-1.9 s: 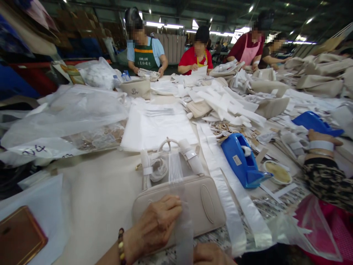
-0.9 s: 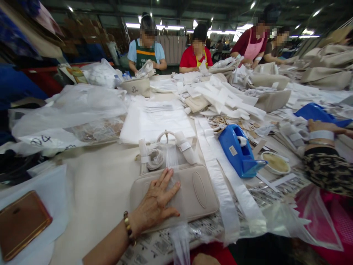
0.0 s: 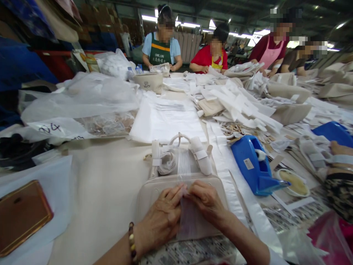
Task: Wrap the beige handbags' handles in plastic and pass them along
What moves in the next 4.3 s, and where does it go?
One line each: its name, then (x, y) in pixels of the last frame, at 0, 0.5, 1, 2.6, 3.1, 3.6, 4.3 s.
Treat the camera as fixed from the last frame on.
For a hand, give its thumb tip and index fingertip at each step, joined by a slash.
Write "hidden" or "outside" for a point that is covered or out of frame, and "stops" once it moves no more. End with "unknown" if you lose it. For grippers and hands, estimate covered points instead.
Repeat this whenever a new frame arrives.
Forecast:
beige handbag: (181, 204) (180, 201) (180, 202) (183, 196) stops
clear plastic strip: (186, 200) (187, 194) (188, 197) hidden hidden (189, 189) (185, 194)
piece of clear tape: hidden hidden hidden (281, 173) (295, 197) (274, 210) (182, 189)
left hand: (179, 219)/(185, 206) (180, 214)/(185, 206) (176, 225)/(185, 218) unknown
right hand: (186, 191)/(191, 202) (186, 187)/(189, 197) (189, 188)/(191, 198) (283, 162)/(278, 173) (304, 193)/(295, 198) (276, 218)/(277, 225) (183, 180)/(183, 176)

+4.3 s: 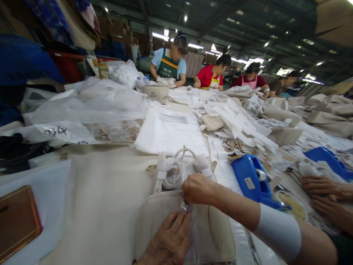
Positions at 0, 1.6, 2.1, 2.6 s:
piece of clear tape: hidden (303, 219) (290, 227) (201, 221)
right hand: (186, 196)/(187, 191) (313, 226)/(302, 229) (291, 234)/(285, 238) (214, 234)/(216, 238)

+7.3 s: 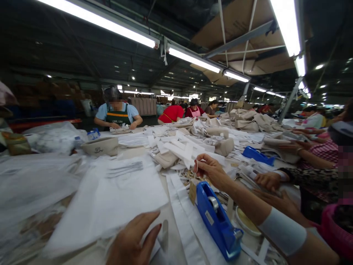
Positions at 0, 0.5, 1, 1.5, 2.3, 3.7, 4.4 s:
brown hang tag with string: (194, 191) (167, 263) outside outside outside outside outside
left hand: (162, 225)/(166, 213) (175, 250)/(179, 246) outside outside outside/(195, 254) (173, 261)/outside outside
right hand: (196, 162)/(197, 164) (167, 217)/(171, 215) outside outside (203, 251)/(199, 255) outside outside

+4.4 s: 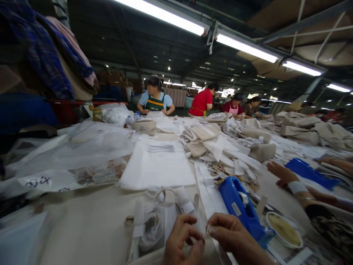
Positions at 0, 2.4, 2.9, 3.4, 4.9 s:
brown hang tag with string: (206, 239) (180, 192) (172, 187) (176, 187) (179, 169)
right hand: (209, 229)/(212, 235) (183, 191)/(179, 188) (176, 183)/(174, 179) (175, 185)/(172, 183) (177, 174)/(176, 177)

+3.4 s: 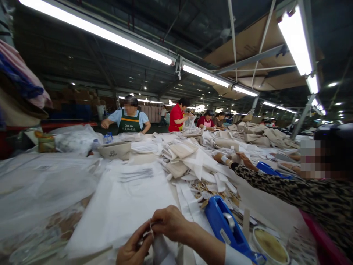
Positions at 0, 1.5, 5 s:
brown hang tag with string: (153, 232) (154, 206) hidden
left hand: (153, 231)/(149, 222) (147, 235)/(153, 230) unknown
right hand: (151, 230)/(148, 225) (153, 214)/(152, 218) unknown

